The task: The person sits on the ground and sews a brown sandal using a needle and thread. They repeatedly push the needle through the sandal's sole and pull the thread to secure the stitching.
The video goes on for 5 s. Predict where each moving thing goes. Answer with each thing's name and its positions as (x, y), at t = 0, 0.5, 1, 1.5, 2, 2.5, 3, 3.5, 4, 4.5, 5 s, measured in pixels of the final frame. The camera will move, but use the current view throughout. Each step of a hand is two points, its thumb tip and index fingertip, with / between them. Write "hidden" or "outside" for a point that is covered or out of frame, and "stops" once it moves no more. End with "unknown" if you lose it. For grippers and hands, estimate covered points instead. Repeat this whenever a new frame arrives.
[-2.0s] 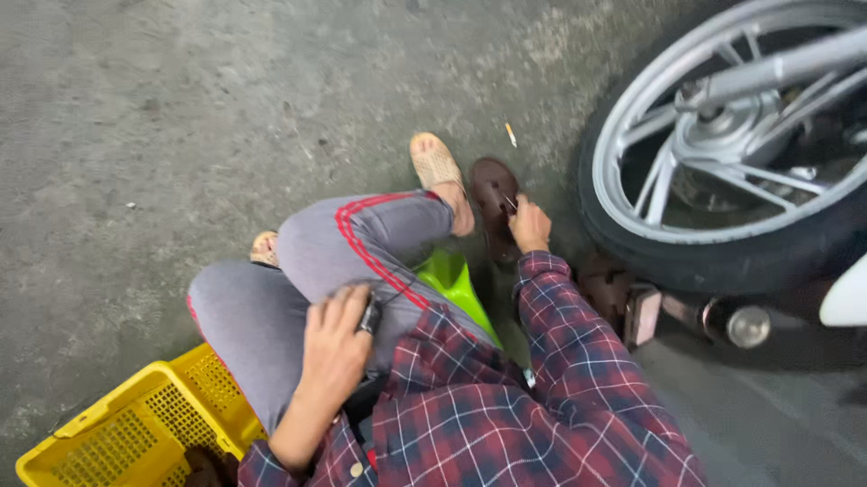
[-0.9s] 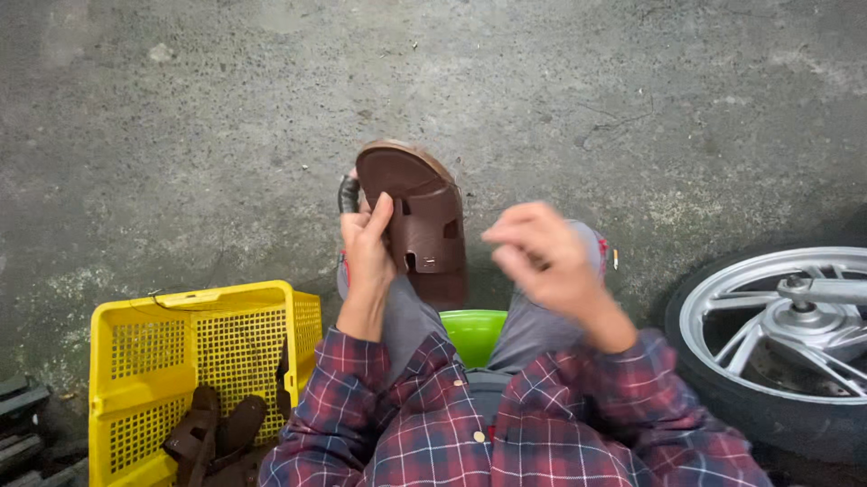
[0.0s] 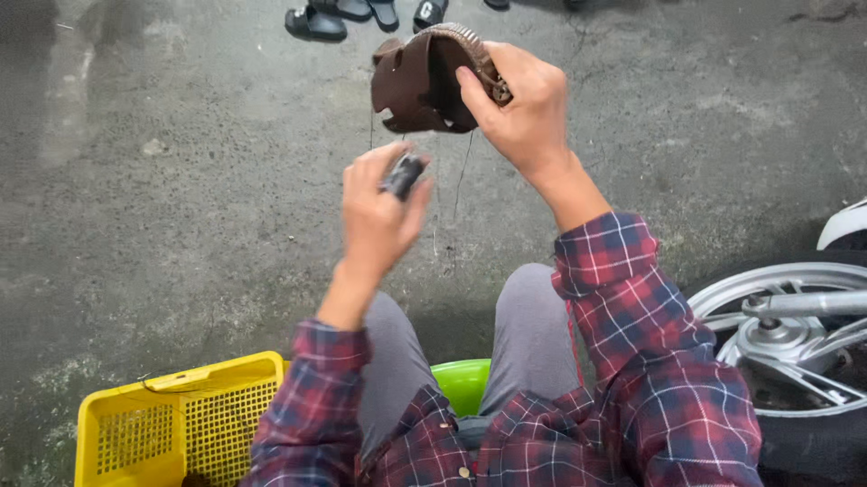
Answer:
brown sandal: (428, 84) (423, 158) (574, 128) (486, 371) (486, 355) (469, 347) stops
wooden-handled sewing awl: (499, 92) (483, 164) (628, 142) (495, 323) (496, 320) (526, 320) hidden hidden hidden (528, 343) (525, 349)
dark sewing thread: (461, 183) (451, 215) (446, 234) (442, 247) hidden hidden hidden hidden hidden hidden hidden
left hand: (434, 180)/(413, 149) (456, 225)/(445, 214) (146, 370)/(135, 383) (217, 478)/(223, 438) (500, 380)/(478, 385) (445, 382)/(443, 381) (483, 332)/(485, 304) stops
right hand: (466, 68)/(476, 66) (458, 144)/(477, 161) (605, 115)/(613, 130) (492, 333)/(477, 310) (475, 329)/(471, 308) (505, 327)/(498, 300) (519, 360)/(497, 339) (521, 358)/(495, 341) (521, 357)/(496, 338) (523, 353)/(496, 338) (530, 366)/(495, 343)

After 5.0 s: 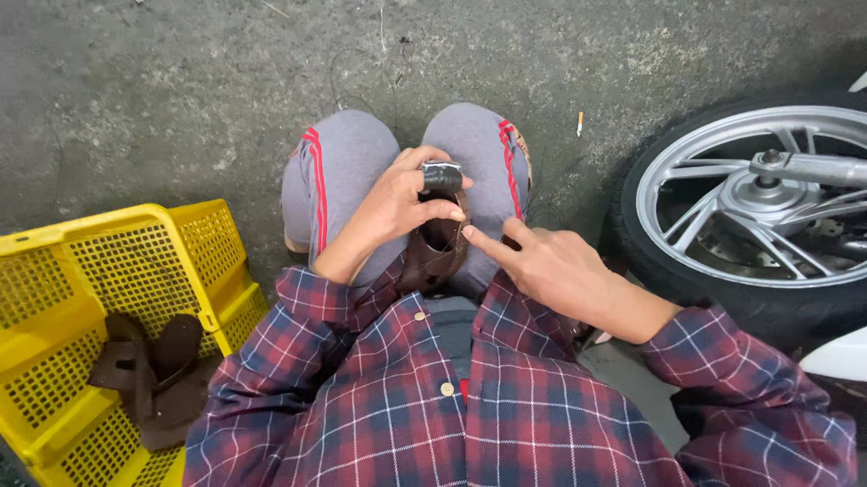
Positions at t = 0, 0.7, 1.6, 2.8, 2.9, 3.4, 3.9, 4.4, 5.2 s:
brown sandal: (438, 243) (438, 216) (439, 226) (441, 227) (442, 231) (438, 228) stops
wooden-handled sewing awl: (509, 242) (499, 233) (496, 237) (511, 249) (506, 255) (482, 269) (507, 248) (500, 238) (490, 223)
dark sewing thread: hidden (331, 281) (328, 281) (331, 280) (333, 278) (332, 279) (333, 299) (375, 275) (442, 238)
left hand: (466, 217)/(459, 186) (452, 254)/(430, 261) (433, 235)/(432, 225) (442, 250)/(439, 246) (446, 245)/(444, 241) (437, 254)/(437, 270) (425, 240)/(432, 257) (433, 244)/(421, 247) (416, 101)/(420, 114)
right hand: (512, 263)/(471, 233) (488, 246)/(461, 232) (491, 251)/(461, 232) (483, 258)/(484, 244) (477, 259)/(480, 251) (468, 283)/(462, 258) (520, 244)/(497, 233) (607, 159)/(605, 107) (464, 245)/(461, 244)

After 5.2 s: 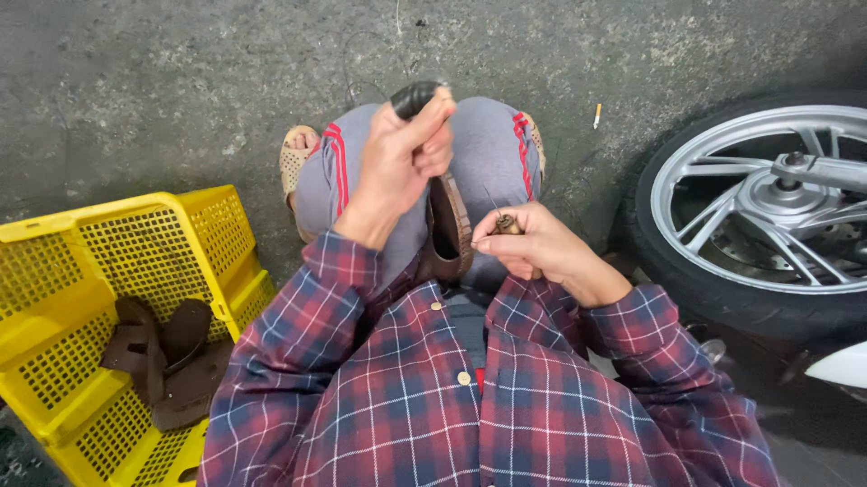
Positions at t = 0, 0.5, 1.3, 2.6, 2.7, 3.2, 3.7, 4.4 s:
brown sandal: (448, 230) (448, 230) (448, 230) (451, 244) (453, 250) (442, 259) (463, 256) (453, 239)
wooden-handled sewing awl: (507, 225) (527, 226) (523, 243) (522, 236) (522, 241) (502, 268) (517, 249) (511, 247)
dark sewing thread: (458, 238) (449, 239) (433, 240) (333, 238) (333, 238) (332, 263) (348, 275) (350, 260)
left hand: (441, 101)/(444, 114) (469, 240)/(474, 243) (437, 215)/(435, 178) (479, 214)/(453, 192) (479, 217)/(455, 193) (436, 264)/(418, 259) (448, 266)/(463, 262) (456, 262)/(457, 258)
right hand: (479, 246)/(477, 245) (495, 247)/(490, 242) (509, 257)/(472, 233) (512, 247)/(482, 234) (511, 249)/(485, 240) (494, 279)/(465, 263) (510, 261)/(479, 243) (505, 257)/(472, 244)

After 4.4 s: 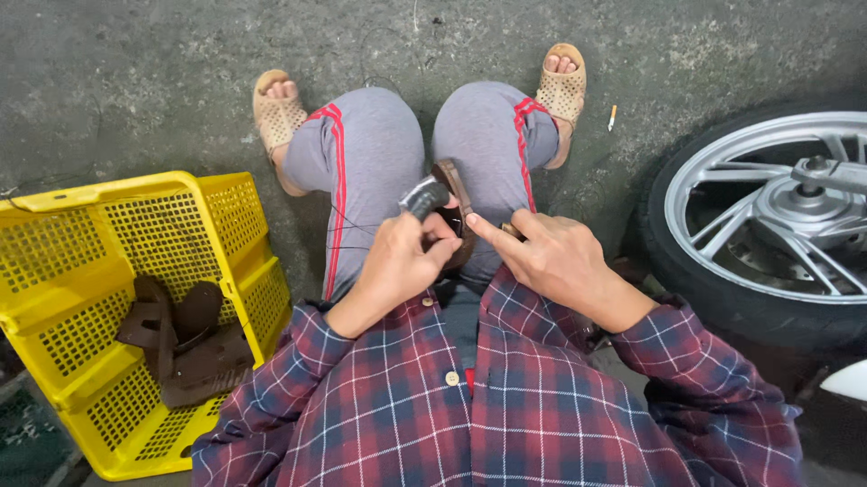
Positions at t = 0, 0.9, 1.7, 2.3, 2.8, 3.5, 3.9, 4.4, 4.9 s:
brown sandal: (454, 221) (454, 221) (451, 223) (451, 220) (452, 220) (435, 224) stops
wooden-handled sewing awl: (511, 230) (530, 245) (493, 258) (502, 237) (508, 221) (509, 221) (519, 214) (517, 201) (520, 225)
dark sewing thread: (352, 237) (353, 244) (353, 236) (356, 203) hidden hidden hidden (377, 226) (432, 225)
left hand: (456, 244)/(457, 240) (453, 240)/(434, 250) (444, 241)/(446, 259) (443, 225)/(435, 221) (420, 237)/(417, 248) (432, 78)/(437, 122) (444, 196)/(458, 203) (140, 208)/(153, 219) (432, 204)/(425, 183)
right hand: (504, 239)/(472, 225) (500, 252)/(496, 234) (496, 269)/(485, 250) (838, 66)/(847, 7) (489, 231)/(488, 219) (475, 233)/(470, 229) (481, 237)/(490, 238) (526, 230)/(501, 194) (506, 236)/(466, 221)

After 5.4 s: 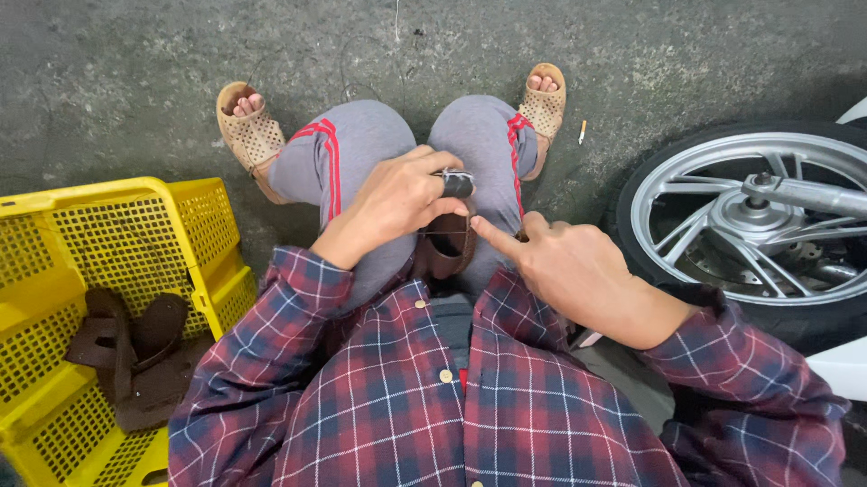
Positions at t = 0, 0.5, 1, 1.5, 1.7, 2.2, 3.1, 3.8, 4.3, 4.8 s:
brown sandal: (446, 241) (444, 241) (449, 225) (453, 229) (451, 228) (452, 223) (453, 232) (447, 220) (450, 228) (451, 232)
wooden-handled sewing awl: (520, 237) (512, 231) (513, 226) (510, 232) (509, 232) (509, 231) (549, 245) (503, 276) (480, 253) (488, 241)
dark sewing thread: (397, 234) (366, 232) (339, 230) (345, 234) (341, 231) (350, 232) (353, 232) (351, 238) (353, 229) (350, 231)
left hand: (463, 208)/(429, 202) (465, 203)/(437, 193) (440, 243)/(420, 244) (443, 240)/(453, 244) (441, 242)/(451, 240) (451, 249)/(455, 242) (441, 216)/(439, 210) (461, 251)/(438, 260) (438, 242)/(440, 263) (449, 231)/(431, 228)
right hand: (526, 251)/(477, 224) (498, 243)/(472, 224) (500, 240)/(474, 226) (501, 244)/(474, 227) (502, 239)/(471, 225) (502, 238)/(465, 222) (575, 263)/(528, 231) (470, 285)/(474, 280) (495, 264)/(479, 248) unknown

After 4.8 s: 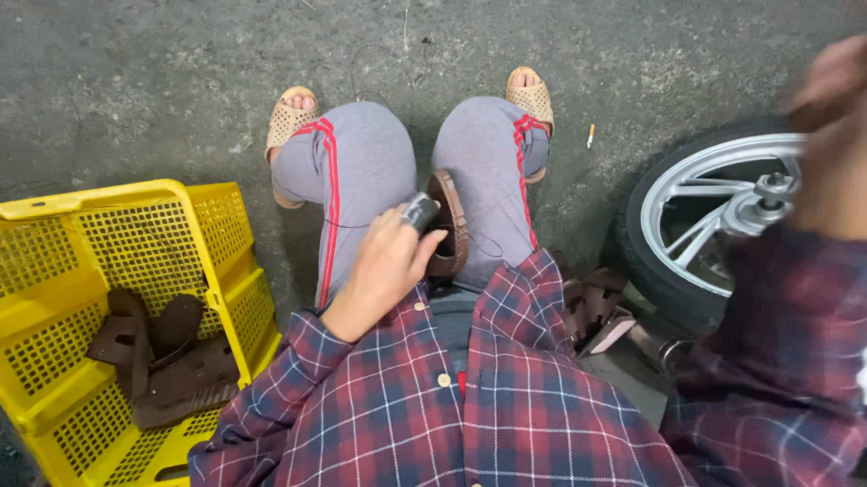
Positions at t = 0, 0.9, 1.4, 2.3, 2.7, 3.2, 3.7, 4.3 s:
wooden-handled sewing awl: (486, 237) (499, 216) (495, 217) (511, 223) (517, 220) (519, 216) (513, 215) (504, 217)
dark sewing thread: (349, 226) hidden hidden (367, 229) (439, 222) (439, 222) (439, 222) (333, 222)
left hand: (446, 226)/(429, 223) (387, 80)/(407, 125) (386, 55)/(398, 97) (319, 190)/(311, 178) (448, 204)/(421, 194) (454, 197)/(425, 195) (456, 195)/(428, 193) (438, 257)/(442, 254)

